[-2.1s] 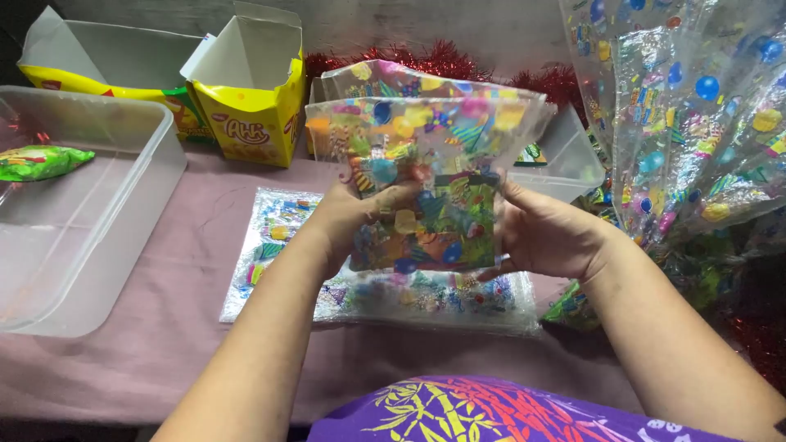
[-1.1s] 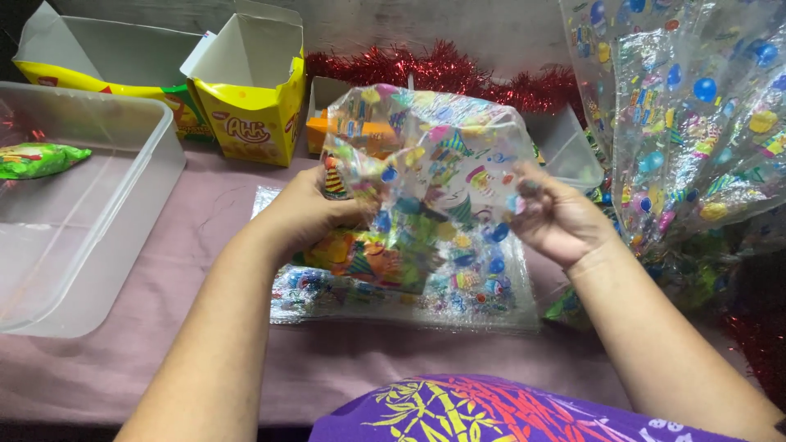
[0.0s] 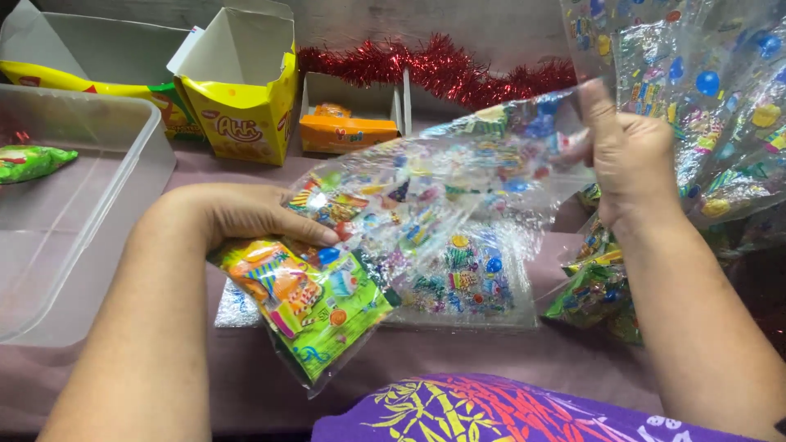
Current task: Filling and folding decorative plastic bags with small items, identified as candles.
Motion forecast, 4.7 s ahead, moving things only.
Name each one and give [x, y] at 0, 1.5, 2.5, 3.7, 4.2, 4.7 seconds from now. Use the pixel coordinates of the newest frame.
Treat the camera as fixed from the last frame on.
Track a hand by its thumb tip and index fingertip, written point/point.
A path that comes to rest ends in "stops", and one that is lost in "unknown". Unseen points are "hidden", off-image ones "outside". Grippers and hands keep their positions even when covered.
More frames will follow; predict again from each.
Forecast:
clear party-print bag filled with snack packets: [393, 227] [414, 221] [433, 148] [450, 173] [430, 156] [446, 138]
left hand: [338, 247]/[343, 250] [343, 259]/[360, 256] [400, 185]/[397, 167] [389, 168]/[389, 182] [373, 151]/[374, 159] [398, 156]/[381, 166]
right hand: [588, 82]/[576, 149] [585, 174]/[563, 112] [516, 128]/[473, 144] [560, 94]/[559, 106] [528, 129]/[506, 120] [497, 170]/[493, 151]

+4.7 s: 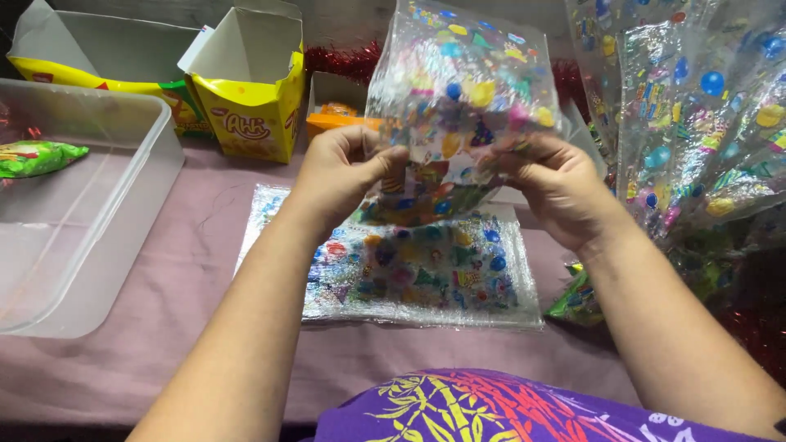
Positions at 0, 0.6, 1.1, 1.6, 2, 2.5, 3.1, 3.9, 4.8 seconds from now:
clear party-print bag filled with snack packets: [452, 135] [457, 138] [477, 149] [458, 136] [455, 135] [440, 137] [439, 132] [439, 133] [472, 145]
left hand: [404, 153]/[387, 162] [414, 123]/[404, 145] [412, 156]/[420, 142] [395, 133]/[402, 123] [405, 148]/[391, 123] [402, 148]/[386, 123] [411, 152]/[393, 124] [410, 141]/[383, 110] [421, 122]/[434, 120]
right hand: [501, 167]/[498, 148] [508, 159]/[510, 132] [569, 100]/[575, 46] [513, 164]/[493, 154] [511, 169]/[494, 155] [514, 162]/[512, 156] [520, 164]/[516, 151] [521, 156]/[514, 143] [580, 78]/[565, 61]

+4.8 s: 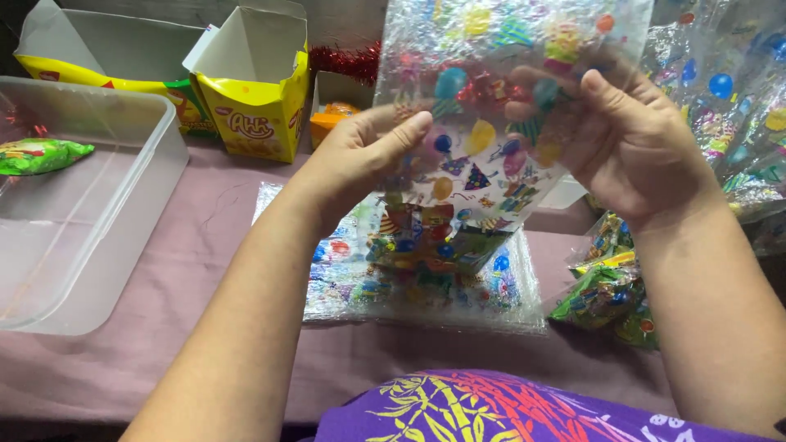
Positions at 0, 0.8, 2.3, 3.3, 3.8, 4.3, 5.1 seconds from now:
clear party-print bag filled with snack packets: [476, 147] [470, 144] [442, 147] [435, 145] [452, 138] [466, 147] [468, 148]
left hand: [426, 124]/[438, 121] [382, 99]/[394, 82] [408, 142]/[390, 146] [450, 167]/[416, 161] [475, 143]/[444, 154] [461, 170]/[447, 168] [434, 133]/[455, 135]
right hand: [587, 81]/[572, 63] [536, 165]/[506, 157] [503, 175]/[495, 168] [469, 171]/[463, 177] [469, 168]/[469, 164] [469, 160]/[475, 161] [477, 162]/[489, 156]

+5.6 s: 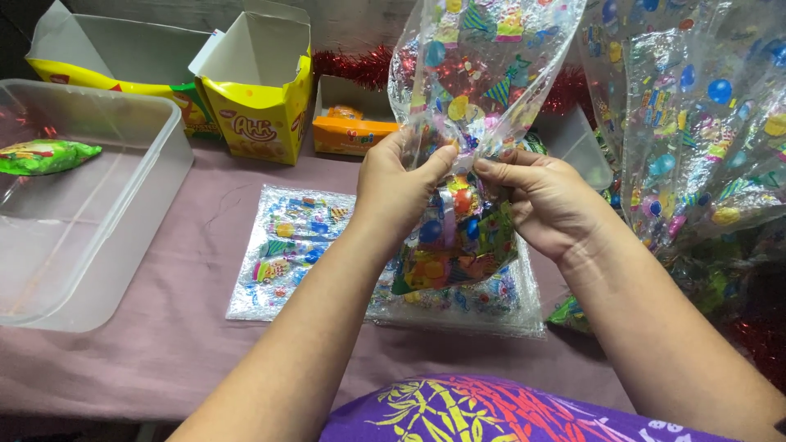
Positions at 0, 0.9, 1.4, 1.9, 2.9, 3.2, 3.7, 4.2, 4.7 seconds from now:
clear party-print bag filled with snack packets: [464, 150] [469, 156] [478, 156] [481, 153] [467, 157] [450, 176] [387, 183] [387, 149] [386, 134]
left hand: [454, 147]/[441, 137] [451, 146]/[458, 171] [462, 152]/[461, 149] [454, 164]/[454, 157] [438, 173]/[428, 167] [440, 196]/[420, 184] [379, 159]/[410, 191] [420, 162]/[410, 160] [409, 164]/[402, 148]
right hand: [471, 164]/[483, 164] [471, 173]/[491, 171] [465, 170]/[485, 164] [482, 179]/[482, 176] [457, 196]/[453, 183] [423, 196]/[435, 190] [372, 186]/[363, 195] [397, 154]/[368, 166] [348, 193]/[371, 173]

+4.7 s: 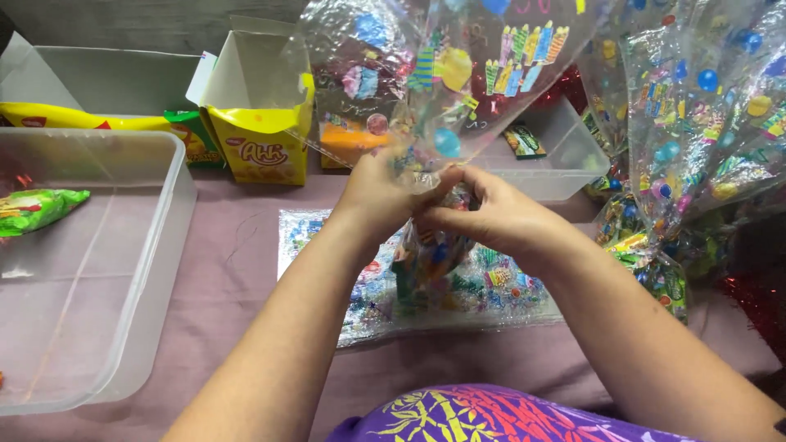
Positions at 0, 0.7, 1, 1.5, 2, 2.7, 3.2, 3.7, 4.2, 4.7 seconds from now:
clear party-print bag filled with snack packets: [436, 153] [382, 162] [407, 156] [456, 174] [440, 169] [404, 171] [480, 168] [452, 189] [466, 208] [468, 224]
left hand: [463, 181]/[447, 164] [401, 169]/[384, 179] [442, 159]/[425, 178] [448, 174]/[487, 149] [465, 167]/[483, 176] [444, 195]/[427, 169] [348, 148]/[329, 127] [398, 110]/[318, 128] [243, 69]/[320, 92] [323, 181]/[328, 150]
right hand: [412, 217]/[419, 192] [407, 209]/[410, 180] [436, 191]/[430, 194] [474, 172]/[449, 185] [468, 179]/[438, 207] [409, 191]/[433, 196] [486, 186]/[478, 189] [469, 212]/[469, 220] [487, 227]/[493, 238] [497, 242]/[502, 250]

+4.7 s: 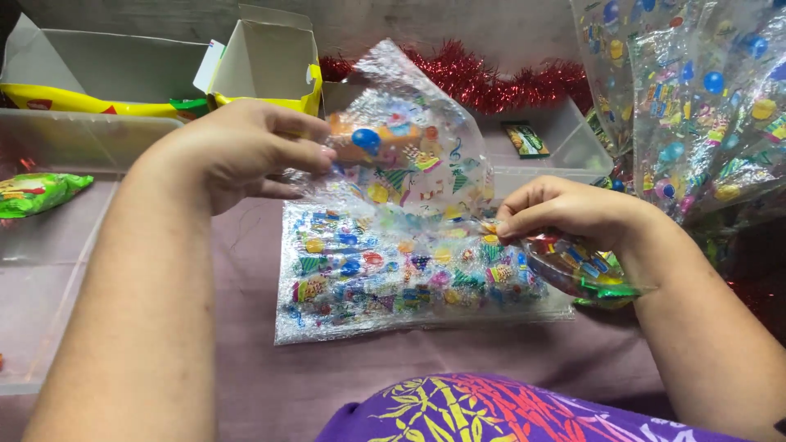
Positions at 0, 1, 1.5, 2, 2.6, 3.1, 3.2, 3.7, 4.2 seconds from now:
clear party-print bag filled with snack packets: [473, 215] [471, 233] [471, 216] [467, 208] [480, 168] [454, 166] [452, 161] [426, 140] [453, 153]
left hand: [331, 165]/[335, 136] [329, 145]/[328, 123] [323, 152]/[322, 193] [317, 199]/[327, 194] [430, 193]/[442, 151] [488, 183]/[466, 192] [488, 175]/[465, 198] [469, 137]/[452, 155] [310, 186]/[300, 189]
right hand: [501, 233]/[506, 242] [516, 235]/[515, 248] [521, 227]/[535, 237] [510, 226]/[520, 234] [504, 191]/[492, 211] [460, 214]/[451, 204] [451, 208]/[451, 197] [450, 184]/[443, 185] [464, 184]/[461, 179]

